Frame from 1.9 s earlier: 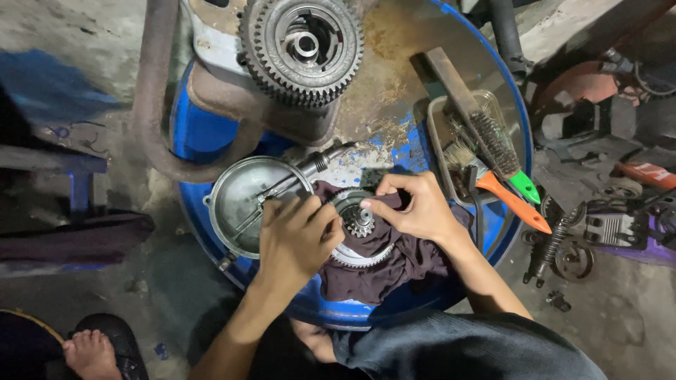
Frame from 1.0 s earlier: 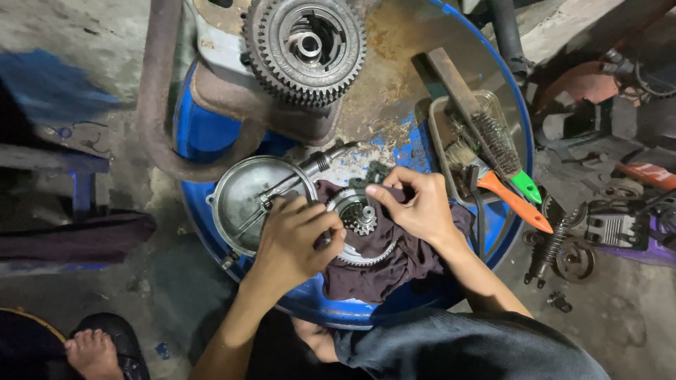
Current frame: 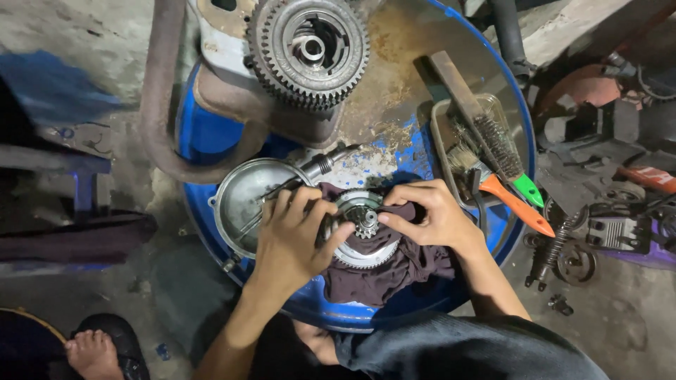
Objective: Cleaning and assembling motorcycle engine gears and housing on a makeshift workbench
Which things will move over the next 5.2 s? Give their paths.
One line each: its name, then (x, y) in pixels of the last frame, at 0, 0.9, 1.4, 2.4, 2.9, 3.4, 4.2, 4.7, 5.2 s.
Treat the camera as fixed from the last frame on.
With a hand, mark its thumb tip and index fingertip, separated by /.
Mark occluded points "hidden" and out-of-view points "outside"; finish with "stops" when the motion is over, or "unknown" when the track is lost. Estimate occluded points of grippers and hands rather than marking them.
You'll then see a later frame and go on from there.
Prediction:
left hand: (349, 224)/(329, 214) (339, 216)/(331, 220) (346, 224)/(339, 226) (339, 222)/(330, 228) (354, 266)/(343, 269) (341, 250)/(330, 260) (333, 231)/(330, 242) (327, 225)/(327, 234) (328, 218)/(329, 229)
right hand: (378, 211)/(384, 213) (383, 228)/(389, 230) (382, 203)/(383, 204) (379, 206)/(385, 203) (402, 228)/(407, 227) (387, 217)/(400, 215) (382, 214)/(387, 212) stops

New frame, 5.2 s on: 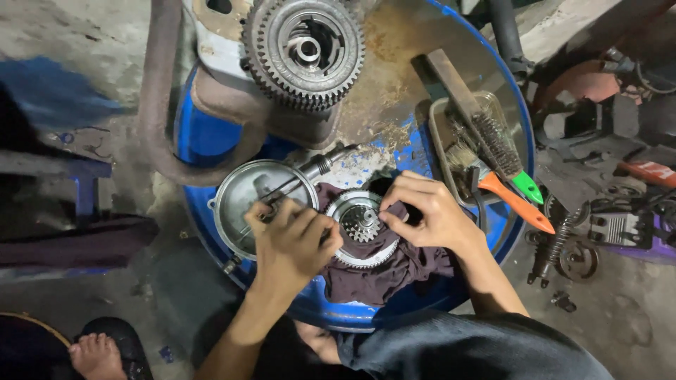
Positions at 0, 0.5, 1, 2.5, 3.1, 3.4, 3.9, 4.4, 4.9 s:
left hand: (327, 219)/(328, 230) (323, 213)/(322, 237) (319, 211)/(325, 236) (316, 214)/(315, 237) (343, 232)/(334, 242) (325, 214)/(316, 226) (327, 221)/(323, 230) (327, 221)/(321, 229) (336, 233)/(327, 239)
right hand: (377, 215)/(380, 211) (377, 214)/(380, 209) (373, 208)/(376, 205) (376, 203)/(388, 200) (393, 182)/(405, 186) (380, 203)/(390, 201) (386, 192)/(394, 192) (383, 199)/(389, 198) (387, 188)/(396, 188)

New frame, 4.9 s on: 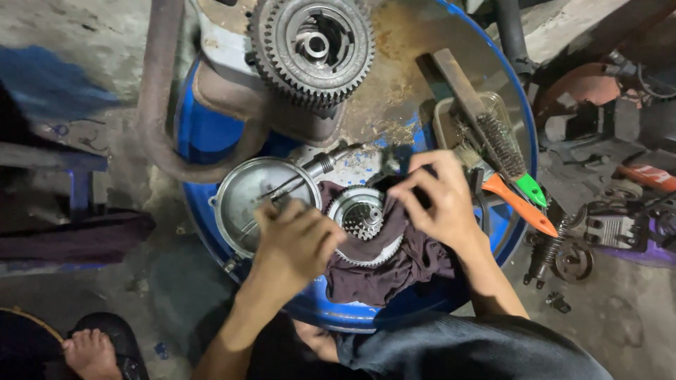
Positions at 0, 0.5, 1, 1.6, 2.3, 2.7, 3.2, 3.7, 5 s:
left hand: (340, 233)/(331, 239) (341, 225)/(333, 234) (336, 217)/(326, 226) (339, 229)/(329, 232) (349, 243)/(339, 241) (345, 253)/(334, 257) (351, 254)/(344, 259) (337, 232)/(329, 240) (331, 227)/(324, 234)
right hand: (391, 188)/(400, 188) (390, 191)/(399, 193) (387, 233)/(376, 186) (357, 214)/(388, 252) (393, 210)/(366, 200) (387, 232)/(392, 225) (397, 223)/(401, 222) (389, 235)/(403, 238) (390, 228)/(392, 228)

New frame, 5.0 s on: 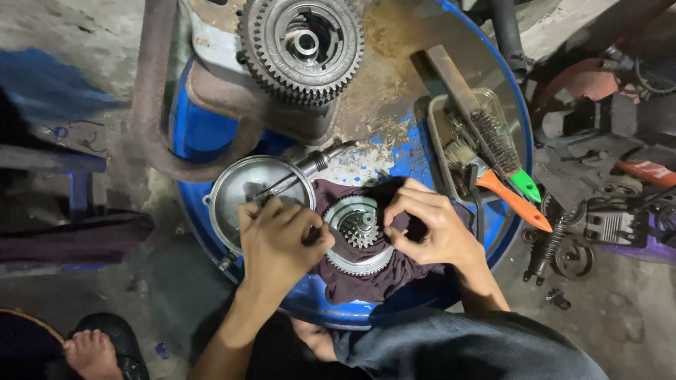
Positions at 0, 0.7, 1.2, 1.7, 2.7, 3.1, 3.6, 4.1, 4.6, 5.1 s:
left hand: (323, 226)/(315, 233) (340, 241)/(333, 250) (325, 231)/(321, 239) (323, 231)/(314, 239) (352, 262)/(346, 243) (353, 266)/(345, 248) (347, 267)/(345, 253) (351, 255)/(328, 278) (333, 244)/(320, 259) (324, 225)/(318, 251)
right hand: (382, 227)/(384, 227) (395, 199)/(394, 203) (385, 214)/(394, 216) (385, 233)/(393, 237) (385, 236)/(389, 238) (381, 240)/(384, 237) (383, 227)/(384, 222) (382, 213)/(386, 209) (389, 232)/(389, 233) (381, 247)/(388, 248)

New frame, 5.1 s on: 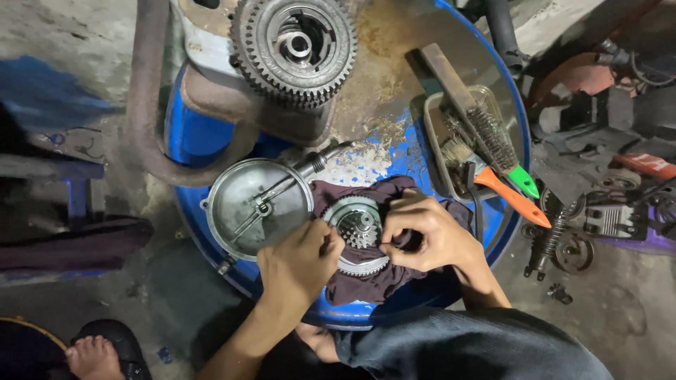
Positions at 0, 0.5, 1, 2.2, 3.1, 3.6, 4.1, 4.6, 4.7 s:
left hand: (321, 226)/(316, 252) (329, 238)/(322, 256) (336, 241)/(322, 261) (336, 247)/(325, 253) (328, 245)/(319, 251) (335, 249)/(327, 254) (341, 253)/(333, 256) (340, 252)/(332, 255) (335, 248)/(327, 253)
right hand: (379, 247)/(386, 247) (386, 225)/(387, 230) (386, 211)/(389, 214) (388, 216)/(395, 214) (385, 225)/(392, 220) (389, 213)/(395, 213) (395, 208)/(402, 209) (395, 208)/(402, 209) (390, 212)/(394, 211)

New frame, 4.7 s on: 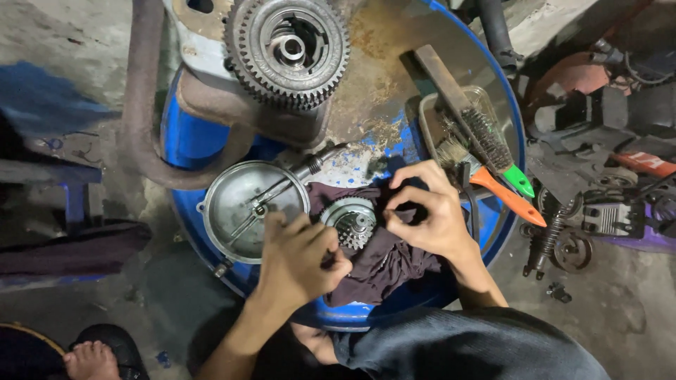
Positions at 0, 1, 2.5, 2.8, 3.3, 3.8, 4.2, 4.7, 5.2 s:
right hand: (386, 213)/(390, 213) (382, 226)/(386, 226) (384, 228)/(388, 226) (383, 225)/(386, 223) (387, 211)/(390, 213) (390, 209)/(395, 212) stops

